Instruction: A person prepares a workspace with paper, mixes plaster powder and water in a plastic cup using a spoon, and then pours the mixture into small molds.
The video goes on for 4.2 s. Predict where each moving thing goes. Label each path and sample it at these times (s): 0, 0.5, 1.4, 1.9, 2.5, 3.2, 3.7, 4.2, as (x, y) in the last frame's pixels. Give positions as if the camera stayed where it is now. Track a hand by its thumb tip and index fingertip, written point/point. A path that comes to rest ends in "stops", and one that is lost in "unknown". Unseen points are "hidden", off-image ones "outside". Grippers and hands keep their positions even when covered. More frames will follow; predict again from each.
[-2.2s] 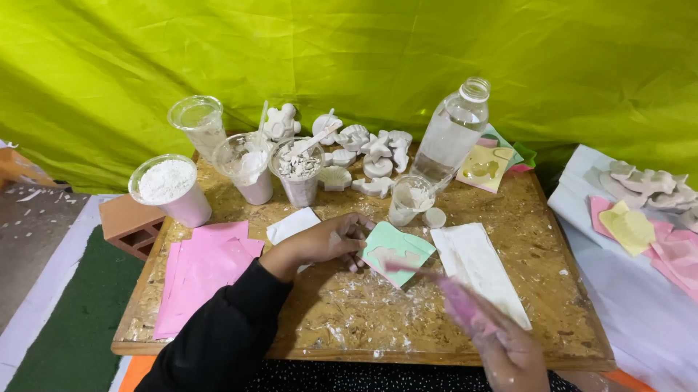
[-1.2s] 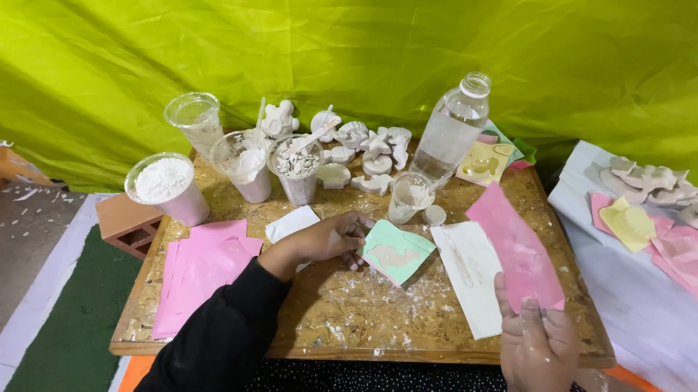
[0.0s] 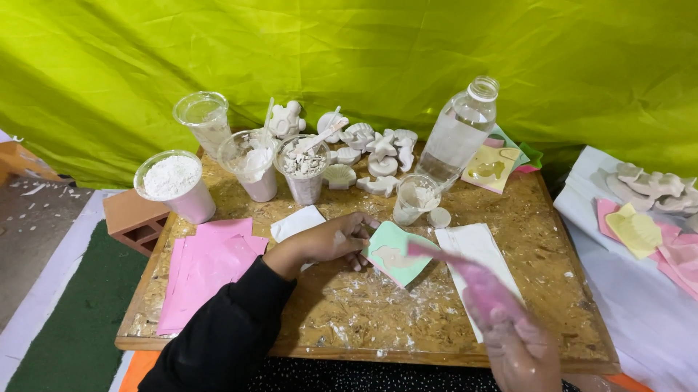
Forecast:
pink paper strip: (473, 277) (513, 254) (496, 251) (468, 267) (422, 352) (396, 359) (431, 383) (438, 315)
right hand: (494, 316)/(487, 281) (527, 305)/(514, 321) (504, 301)/(503, 271) (495, 315)/(474, 293) (479, 386)/(455, 327) outside/(425, 360) outside/(428, 364) (483, 349)/(473, 304)

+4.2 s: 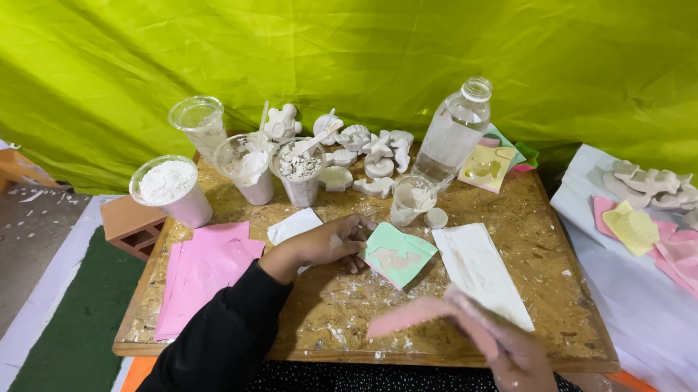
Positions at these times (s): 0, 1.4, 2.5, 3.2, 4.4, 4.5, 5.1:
pink paper strip: (434, 315) (482, 254) (423, 378) (481, 252) (486, 266) (530, 243) (425, 337)
right hand: (479, 348)/(468, 303) (503, 312)/(511, 267) outside/(423, 345) (496, 305)/(469, 309) (511, 301)/(512, 348) (530, 300)/(516, 306) (463, 361)/(444, 321)

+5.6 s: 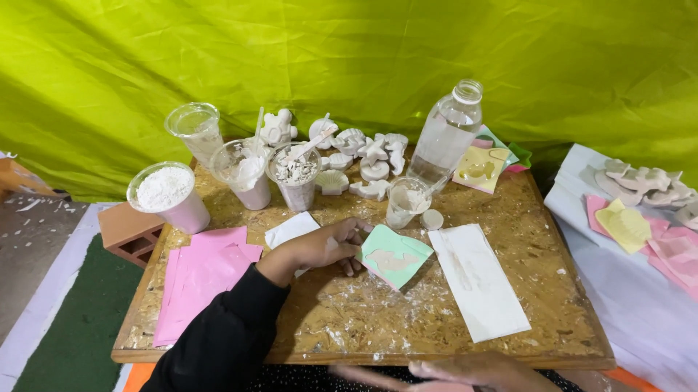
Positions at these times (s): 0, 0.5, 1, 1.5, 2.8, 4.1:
pink paper strip: (398, 383) (432, 381) (448, 331) (458, 298) (423, 386) (450, 281)
right hand: outside/(422, 362) (469, 390)/(431, 348) (433, 381)/(420, 350) (496, 313)/(486, 285) outside/(412, 351) (477, 316)/(458, 286)

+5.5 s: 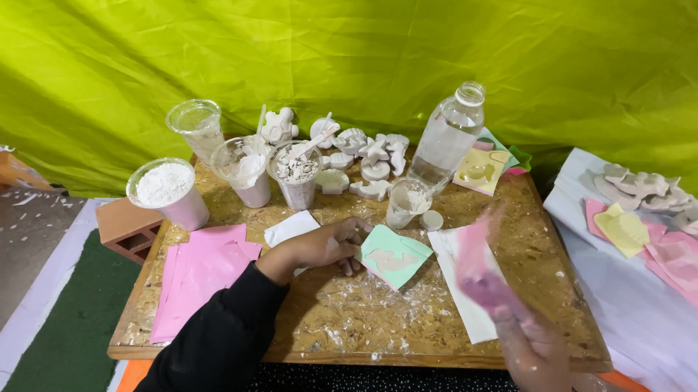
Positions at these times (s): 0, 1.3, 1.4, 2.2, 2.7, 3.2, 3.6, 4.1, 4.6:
pink paper strip: (482, 268) (499, 253) (429, 320) (494, 246) (479, 249) (483, 249) (450, 266) (468, 253) (473, 252)
right hand: (499, 313)/(489, 278) (515, 302)/(513, 341) (467, 349)/(450, 313) (513, 298)/(503, 311) (509, 299)/(502, 324) (502, 301)/(499, 336) (483, 312)/(487, 279) (499, 303)/(492, 336) (504, 302)/(497, 342)

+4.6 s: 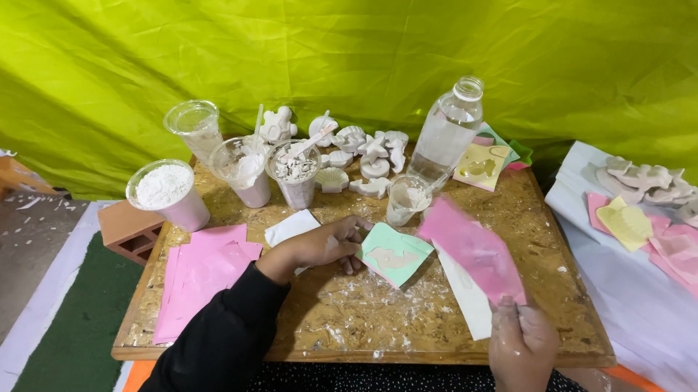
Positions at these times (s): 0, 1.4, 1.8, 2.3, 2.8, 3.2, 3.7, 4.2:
pink paper strip: (474, 249) (471, 270) (424, 367) (421, 338) (423, 351) (430, 330) (504, 258) (492, 252)
right hand: (506, 299)/(500, 339) (498, 303)/(491, 318) outside/(445, 348) (454, 347)/(448, 319) (475, 371)/(454, 326) (495, 353)/(460, 322) (523, 296)/(525, 335) (510, 305)/(509, 331)

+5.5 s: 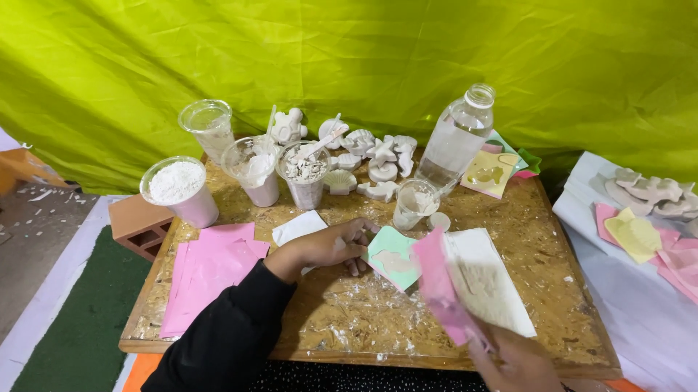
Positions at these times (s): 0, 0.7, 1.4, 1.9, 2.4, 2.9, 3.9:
pink paper strip: (440, 285) (477, 266) (420, 329) (503, 254) (442, 293) (405, 370) (475, 266)
right hand: (471, 344)/(456, 336) (504, 316)/(502, 337) (467, 356)/(449, 311) (514, 313)/(527, 356) (486, 346)/(476, 304) outside/(438, 341) (481, 333)/(463, 329)

